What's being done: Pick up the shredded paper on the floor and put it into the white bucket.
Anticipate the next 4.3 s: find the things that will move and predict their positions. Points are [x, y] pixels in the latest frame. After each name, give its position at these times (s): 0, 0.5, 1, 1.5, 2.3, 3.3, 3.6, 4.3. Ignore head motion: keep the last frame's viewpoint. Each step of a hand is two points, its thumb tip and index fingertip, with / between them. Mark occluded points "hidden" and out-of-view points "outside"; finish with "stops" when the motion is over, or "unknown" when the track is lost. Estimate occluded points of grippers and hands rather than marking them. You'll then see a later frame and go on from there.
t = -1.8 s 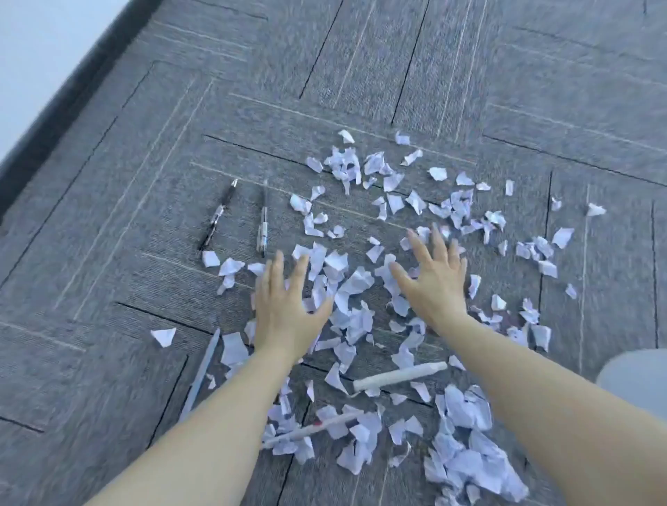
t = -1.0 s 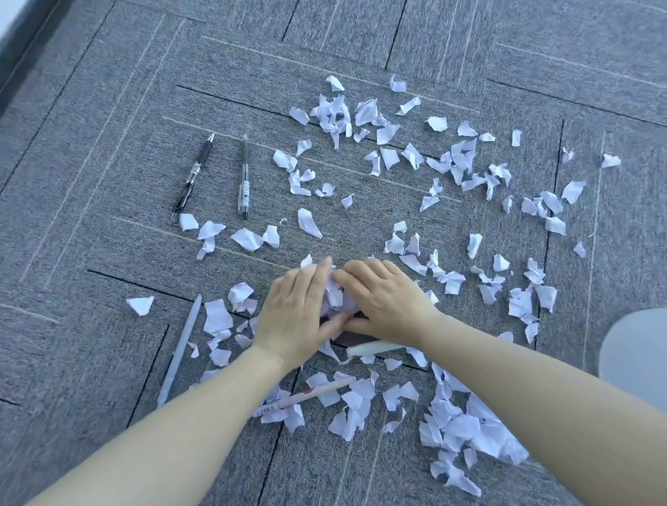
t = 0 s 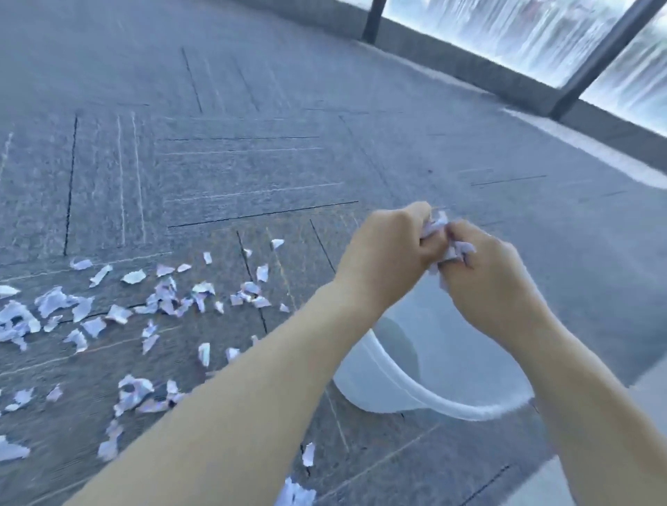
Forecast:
shredded white paper: [444, 240] [401, 346] [401, 346] [80, 314] [147, 372] [175, 376] [178, 379] [198, 399]
left hand: [442, 222]/[416, 242] [416, 235]/[416, 248] [109, 327]/[91, 311] [52, 313]/[23, 291] [118, 366]/[99, 340] [122, 317]/[104, 296] [157, 388]/[158, 361] [167, 420]/[167, 413]
right hand: [446, 255]/[421, 259] [432, 262]/[432, 245] [179, 307]/[182, 290] [153, 289]/[158, 261] [248, 255]/[254, 244] [163, 321]/[166, 295] [176, 388]/[171, 355] [197, 402]/[191, 389]

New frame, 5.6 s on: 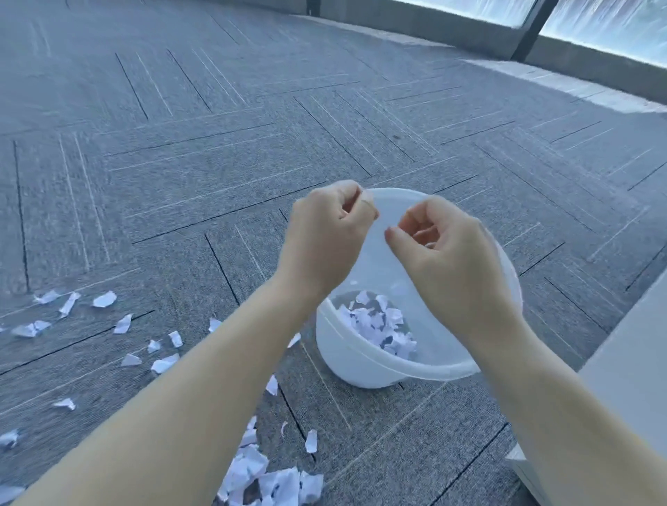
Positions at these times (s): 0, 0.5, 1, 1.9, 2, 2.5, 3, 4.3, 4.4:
shredded white paper: [375, 323] [375, 323] [375, 323] [1, 459] outside outside [94, 469] outside outside
left hand: [368, 188]/[369, 219] [73, 398]/[69, 384] outside [3, 461]/outside [6, 463]/outside outside [76, 470]/[81, 428] outside/[150, 475] outside/[168, 458]
right hand: [388, 226]/[396, 233] [96, 358]/[94, 342] [76, 337]/[81, 303] outside outside [31, 337]/[36, 309] [106, 380]/[97, 360] outside/[231, 489] outside/[216, 500]

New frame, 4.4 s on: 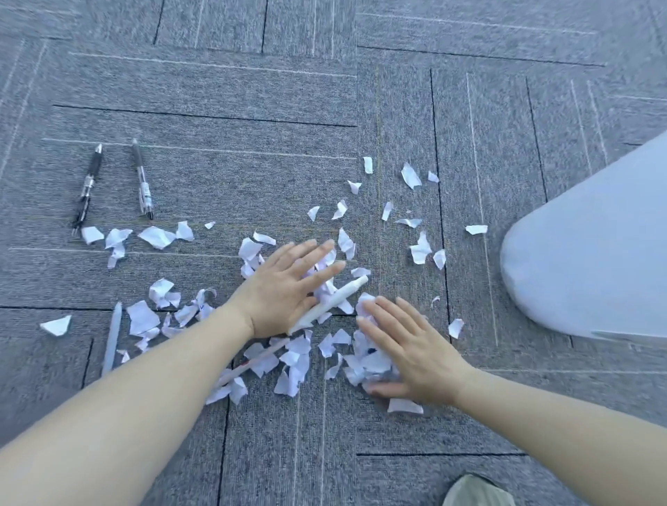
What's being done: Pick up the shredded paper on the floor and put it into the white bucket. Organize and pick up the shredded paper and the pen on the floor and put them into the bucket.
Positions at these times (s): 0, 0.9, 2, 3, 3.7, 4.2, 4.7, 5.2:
shredded white paper: [352, 329] [422, 183] outside outside outside [194, 326] [196, 354] [247, 349]
thick white pen: [329, 303] [334, 307] hidden [256, 214] [241, 219] [215, 213] stops
left hand: [320, 295]/[342, 260] [423, 125]/[406, 161] outside [253, 213]/[246, 213] [195, 250]/[211, 227] [197, 256]/[194, 237] [221, 310]/[197, 260] [211, 350]/[213, 304]
right hand: [364, 386]/[359, 317] [430, 211]/[440, 230] outside [359, 238]/[345, 203] [302, 242]/[292, 207] [241, 274]/[232, 252] [256, 331]/[224, 309] [299, 335]/[272, 320]

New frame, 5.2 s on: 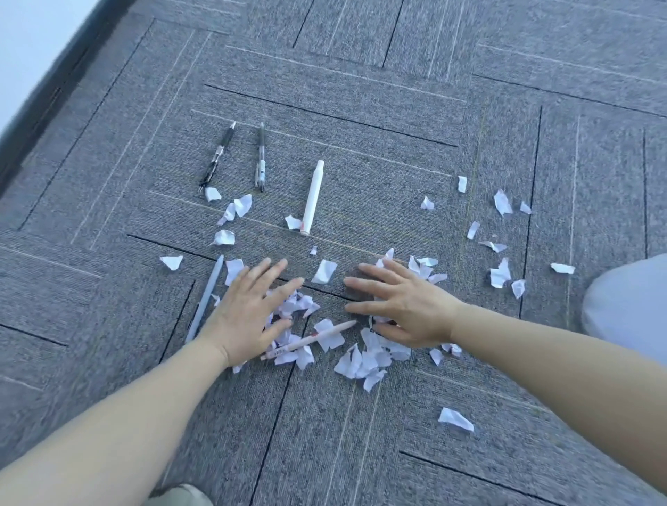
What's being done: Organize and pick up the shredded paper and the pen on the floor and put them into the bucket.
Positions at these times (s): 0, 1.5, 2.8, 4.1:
shredded white paper: [339, 318] [395, 247] [417, 323] [417, 323]
left hand: [291, 315]/[298, 277] [283, 212]/[268, 250] outside [412, 254]/[405, 220]
right hand: [371, 323]/[347, 304] [387, 241]/[389, 259] outside [474, 207]/[461, 183]

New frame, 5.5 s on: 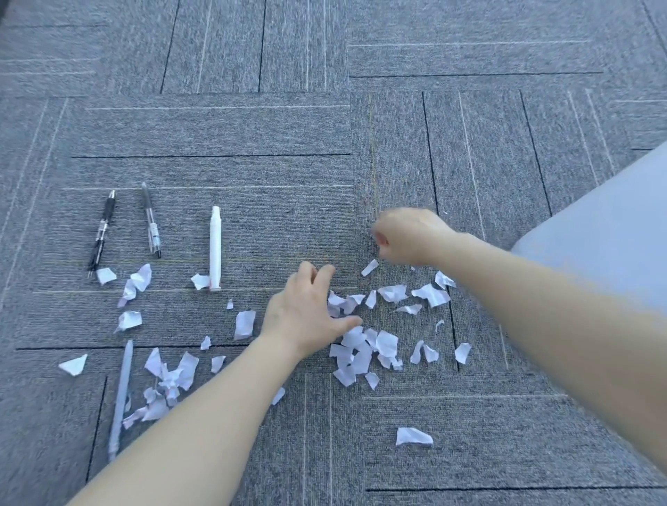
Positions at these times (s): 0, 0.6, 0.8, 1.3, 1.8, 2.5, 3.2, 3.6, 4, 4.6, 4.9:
shredded white paper: [360, 323] [401, 306] [388, 331] [389, 335] [383, 359] [386, 332] [663, 224] outside outside outside [407, 360]
left hand: [359, 314]/[332, 264] [389, 305]/[401, 279] [369, 333]/[380, 305] [389, 323]/[394, 267] [371, 384]/[380, 322] [384, 342]/[371, 327] outside/[604, 211] outside outside [389, 321]/[411, 288] [397, 314]/[393, 313]
right hand: [386, 242]/[387, 247] [444, 304]/[434, 279] [443, 311]/[426, 287] [440, 325]/[423, 294] [389, 431]/[415, 368] [390, 340]/[397, 335] [654, 220]/[635, 239] outside outside [414, 385]/[416, 354] [409, 354]/[417, 362]

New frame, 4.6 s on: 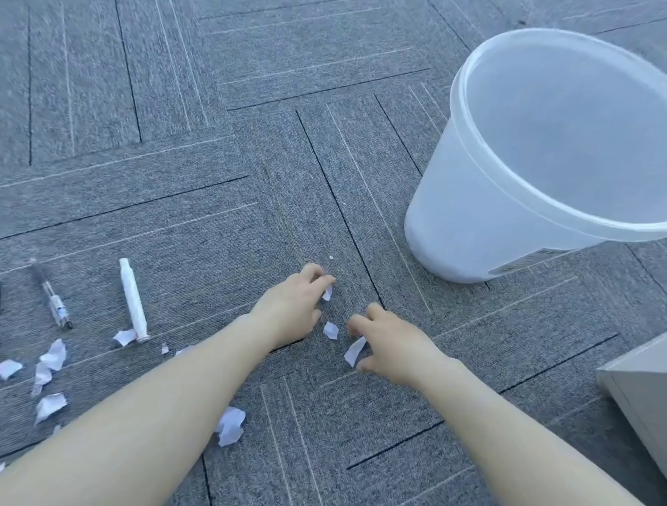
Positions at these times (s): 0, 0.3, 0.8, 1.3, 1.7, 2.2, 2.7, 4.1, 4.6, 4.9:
shredded white paper: [339, 332] [334, 329] [321, 325] [333, 259] [335, 261] [347, 195] [514, 192] [156, 449] [127, 468] [135, 481]
thin pink pen: hidden hidden hidden [214, 421] [214, 421] [214, 421] [214, 421] [214, 421] [214, 421] [229, 404]
left hand: [322, 310]/[332, 275] [328, 302]/[323, 302] [317, 320]/[311, 319] [221, 321]/[229, 323] [278, 331]/[268, 313] [295, 227]/[290, 236] [567, 82]/[551, 102] [146, 430]/[135, 434] [87, 451]/[86, 461] [112, 495]/[109, 476]
right hand: [359, 357]/[353, 330] [346, 332]/[354, 336] [329, 322]/[331, 325] [324, 264]/[333, 251] [334, 252]/[339, 259] [342, 196]/[341, 209] [600, 115]/[587, 145] [175, 426]/[168, 391] [184, 385]/[180, 392] [226, 419]/[222, 419]

